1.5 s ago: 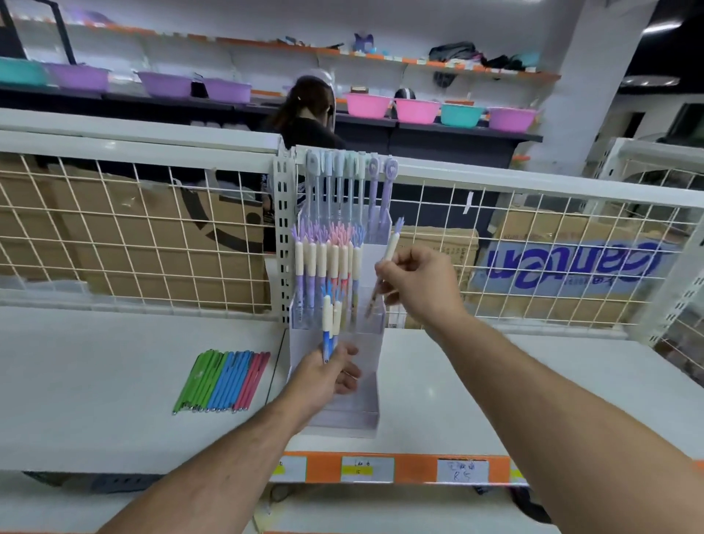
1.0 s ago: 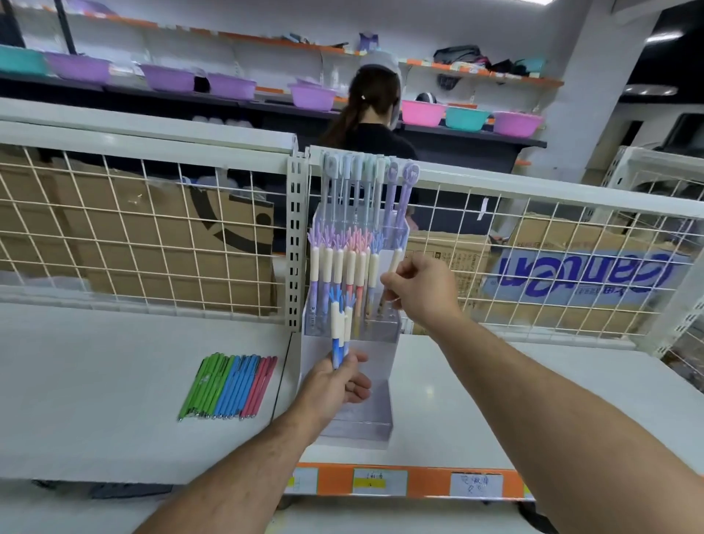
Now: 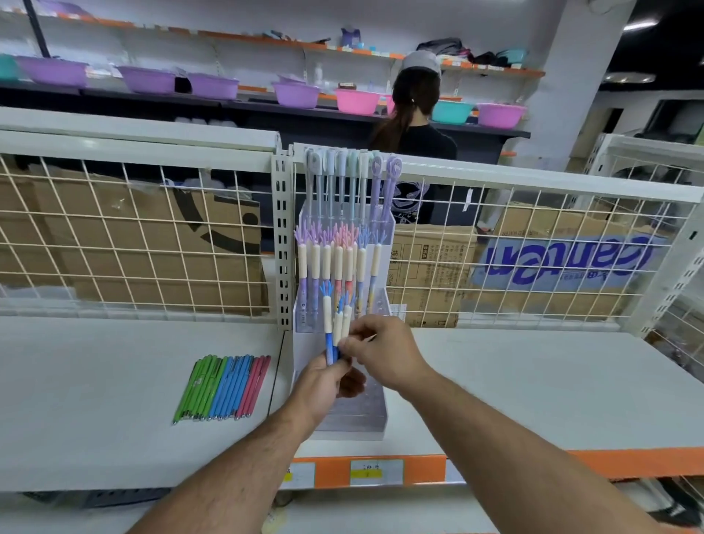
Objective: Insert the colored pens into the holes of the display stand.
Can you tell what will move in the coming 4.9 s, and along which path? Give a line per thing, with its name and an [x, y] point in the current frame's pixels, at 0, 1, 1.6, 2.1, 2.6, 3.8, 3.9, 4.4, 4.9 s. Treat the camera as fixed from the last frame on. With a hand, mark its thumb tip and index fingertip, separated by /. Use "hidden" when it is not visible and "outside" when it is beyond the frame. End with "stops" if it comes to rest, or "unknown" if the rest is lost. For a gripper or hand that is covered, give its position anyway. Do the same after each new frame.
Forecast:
cream-grip pen with blue tip: [345, 327] [385, 260] [372, 275] [381, 275] [383, 274] [383, 274] [383, 274] hidden hidden
blue pen with cream grip: [337, 333] [339, 334] [339, 333] [340, 334] [357, 324] [400, 255] [394, 260] [386, 272] [387, 275]
blue pen with cream grip: [328, 327] [329, 328] [330, 328] [331, 330] [340, 333] [343, 335] stops
left hand: [347, 357]/[359, 359] [346, 357]/[363, 352] [346, 355]/[364, 352] [347, 357]/[365, 353] [350, 367]/[364, 365] [350, 358]/[368, 364] [350, 357]/[368, 364] [352, 359]/[369, 365] [355, 355]/[369, 371]
right hand: [341, 344]/[344, 340] [384, 246]/[392, 256] [368, 273]/[377, 280] [373, 294]/[381, 301] [354, 330]/[359, 341] [398, 249]/[396, 256] [393, 255]/[391, 263] [384, 273]/[388, 281] [360, 336]/[360, 339]

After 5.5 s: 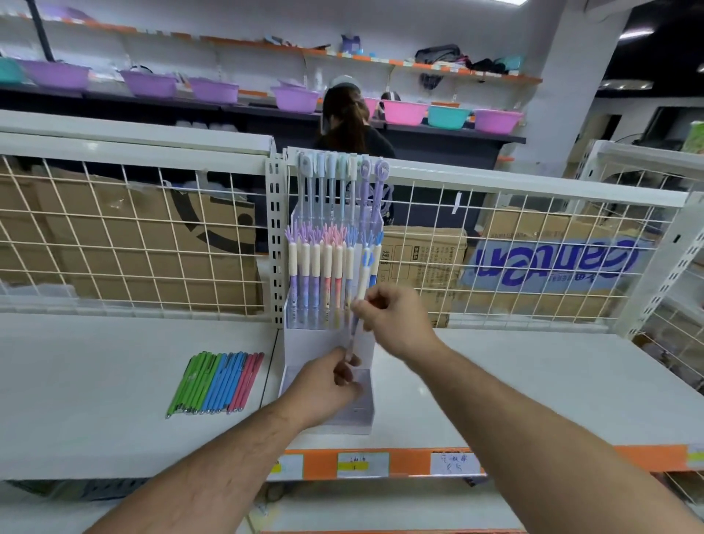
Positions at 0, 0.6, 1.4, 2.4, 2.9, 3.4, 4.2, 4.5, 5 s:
blue pen with cream grip: [359, 302] [381, 264] [375, 278] stops
green pen: [191, 382] [191, 382] [191, 382] [191, 382] [191, 382] [173, 373] [177, 370] [180, 367] [150, 350]
green pen: [186, 382] [186, 382] [186, 382] [186, 382] [186, 382] [171, 373] [182, 373] [183, 372] [149, 367]
green pen: [179, 385] [179, 385] [179, 385] [179, 385] [179, 385] [165, 374] [177, 374] [179, 368] [145, 347]
left hand: [362, 385]/[360, 367] [357, 400]/[352, 379] [357, 398]/[353, 379] [215, 415]/[223, 401] [185, 389]/[174, 380] [159, 397]/[150, 387] [162, 400]/[161, 390] [162, 402]/[163, 389] [143, 374]/[139, 382]
right hand: [355, 301]/[363, 314] [379, 264]/[380, 270] [375, 297]/[380, 299] [236, 377]/[242, 371] [216, 386]/[232, 391] [209, 391]/[228, 400] [205, 394]/[229, 399] stops

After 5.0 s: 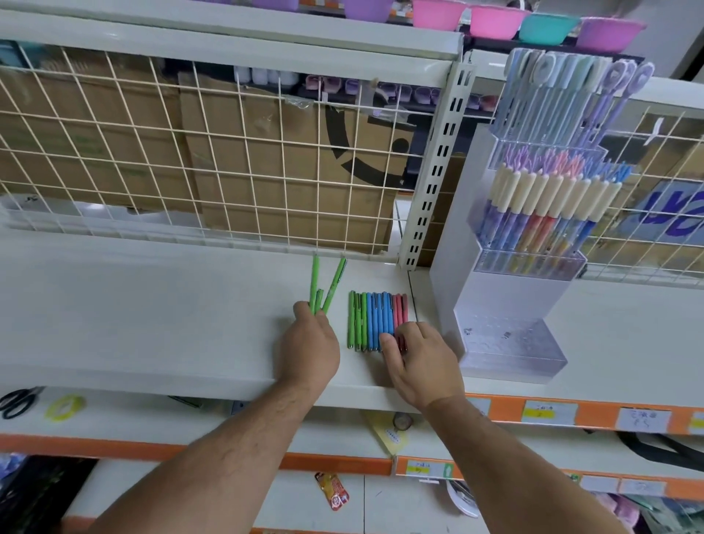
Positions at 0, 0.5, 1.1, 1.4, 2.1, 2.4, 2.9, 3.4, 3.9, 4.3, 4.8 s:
green pen: [333, 286] [449, 298] [574, 306] [556, 303] [509, 318] [523, 319] stops
green pen: [318, 303] [405, 315] [438, 318] [430, 317] [433, 323] [435, 328] [456, 328] [494, 299] [478, 319] stops
green pen: [313, 283] [400, 303] [433, 305] [426, 312] [428, 314] [431, 317] [440, 318] [424, 306] [424, 305] [426, 305] [437, 309]
left hand: [315, 310]/[313, 317] [400, 329]/[419, 336] [442, 329]/[455, 321] [428, 342]/[440, 340] [428, 343]/[441, 348] [425, 348]/[441, 353] [435, 348]/[448, 350] [430, 342]/[437, 352] [432, 336]/[440, 347] [434, 336]/[443, 347] [445, 334]/[452, 350]
right hand: [387, 333]/[397, 342] [425, 307]/[420, 320] [517, 293]/[527, 310] [506, 291]/[513, 299] [472, 314]/[474, 318] [481, 319]/[481, 324] [464, 327]/[470, 336] [500, 294]/[503, 303] [482, 314]/[483, 322] [480, 317]/[481, 324] [479, 333]/[483, 341]

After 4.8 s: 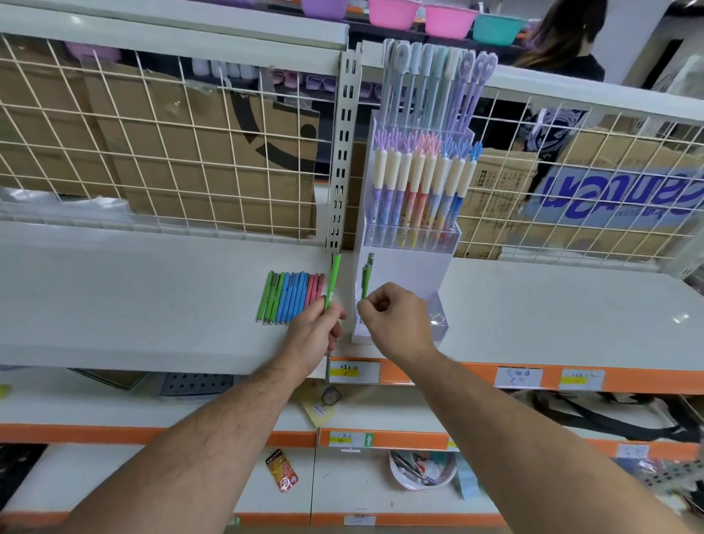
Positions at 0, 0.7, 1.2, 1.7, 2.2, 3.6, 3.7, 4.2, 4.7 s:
green pen: [331, 282] [334, 283] [336, 285] [346, 286] [371, 283] [368, 299] stops
left hand: [337, 304]/[344, 319] [337, 307]/[345, 323] [338, 306]/[345, 323] [353, 314]/[361, 314] [321, 346]/[319, 343] [320, 349]/[317, 345] [320, 348]/[317, 345] [257, 312]/[249, 306] [262, 304]/[250, 292]
right hand: [365, 302]/[367, 309] [371, 296]/[368, 305] [368, 295]/[369, 297] [342, 295]/[347, 304] [375, 279]/[375, 288] [369, 304]/[370, 303] [369, 304]/[371, 302] [295, 324]/[300, 321] [293, 309]/[300, 314]

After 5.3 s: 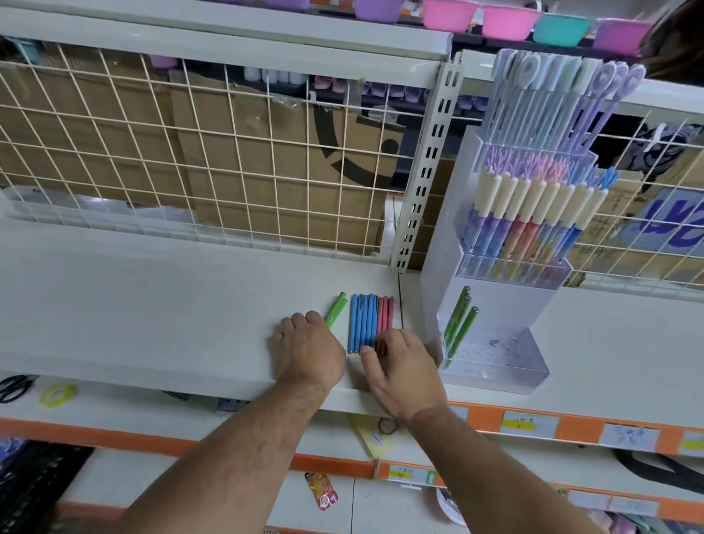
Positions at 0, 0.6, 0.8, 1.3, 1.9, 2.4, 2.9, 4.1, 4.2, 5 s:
green pen: [338, 310] [369, 301] [396, 315] [471, 342] [507, 306] [474, 313] [470, 320] stops
green pen: [334, 310] [354, 303] [385, 317] [427, 325] [411, 311] [411, 311] [415, 312] [414, 311] [419, 313] [499, 311]
green pen: [332, 309] [339, 293] [371, 312] [423, 320] [406, 313] [406, 313] [410, 314] [408, 312] [412, 314] [407, 304]
left hand: [319, 336]/[314, 326] [342, 318]/[346, 331] [371, 337]/[383, 343] [424, 343]/[437, 339] [408, 330]/[417, 336] [411, 331]/[417, 335] [414, 332]/[422, 334] [411, 335]/[423, 339] [415, 337]/[429, 341] [403, 338]/[407, 356]
right hand: [366, 346]/[376, 343] [372, 330]/[372, 327] [390, 323]/[394, 339] [461, 345]/[470, 359] [501, 301]/[506, 311] [468, 310]/[473, 317] [466, 317]/[474, 325] [477, 332]/[483, 342] [464, 339]/[475, 354] [497, 306]/[506, 309]

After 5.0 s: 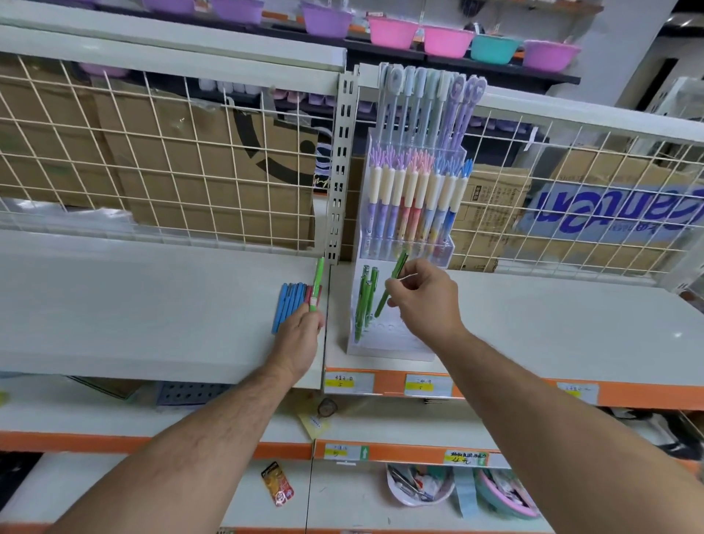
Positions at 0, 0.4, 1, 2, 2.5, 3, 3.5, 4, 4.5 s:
green pen: [391, 284] [374, 300] [371, 303] stops
green pen: [317, 284] [319, 288] [320, 287] [384, 289] [377, 298] [372, 310] stops
left hand: [315, 315]/[316, 329] [319, 314]/[319, 326] [316, 313]/[323, 327] [325, 341]/[324, 325] [321, 346]/[318, 338] [319, 347]/[317, 340] [319, 348]/[317, 338] [316, 349]/[313, 342] [280, 315]/[263, 309]
right hand: [391, 280]/[396, 282] [375, 298]/[381, 303] [376, 304]/[381, 301] [386, 276]/[394, 289] [378, 293]/[386, 301] [373, 306]/[379, 311] [372, 313]/[378, 312] [363, 332]/[368, 340] [307, 325]/[306, 320]

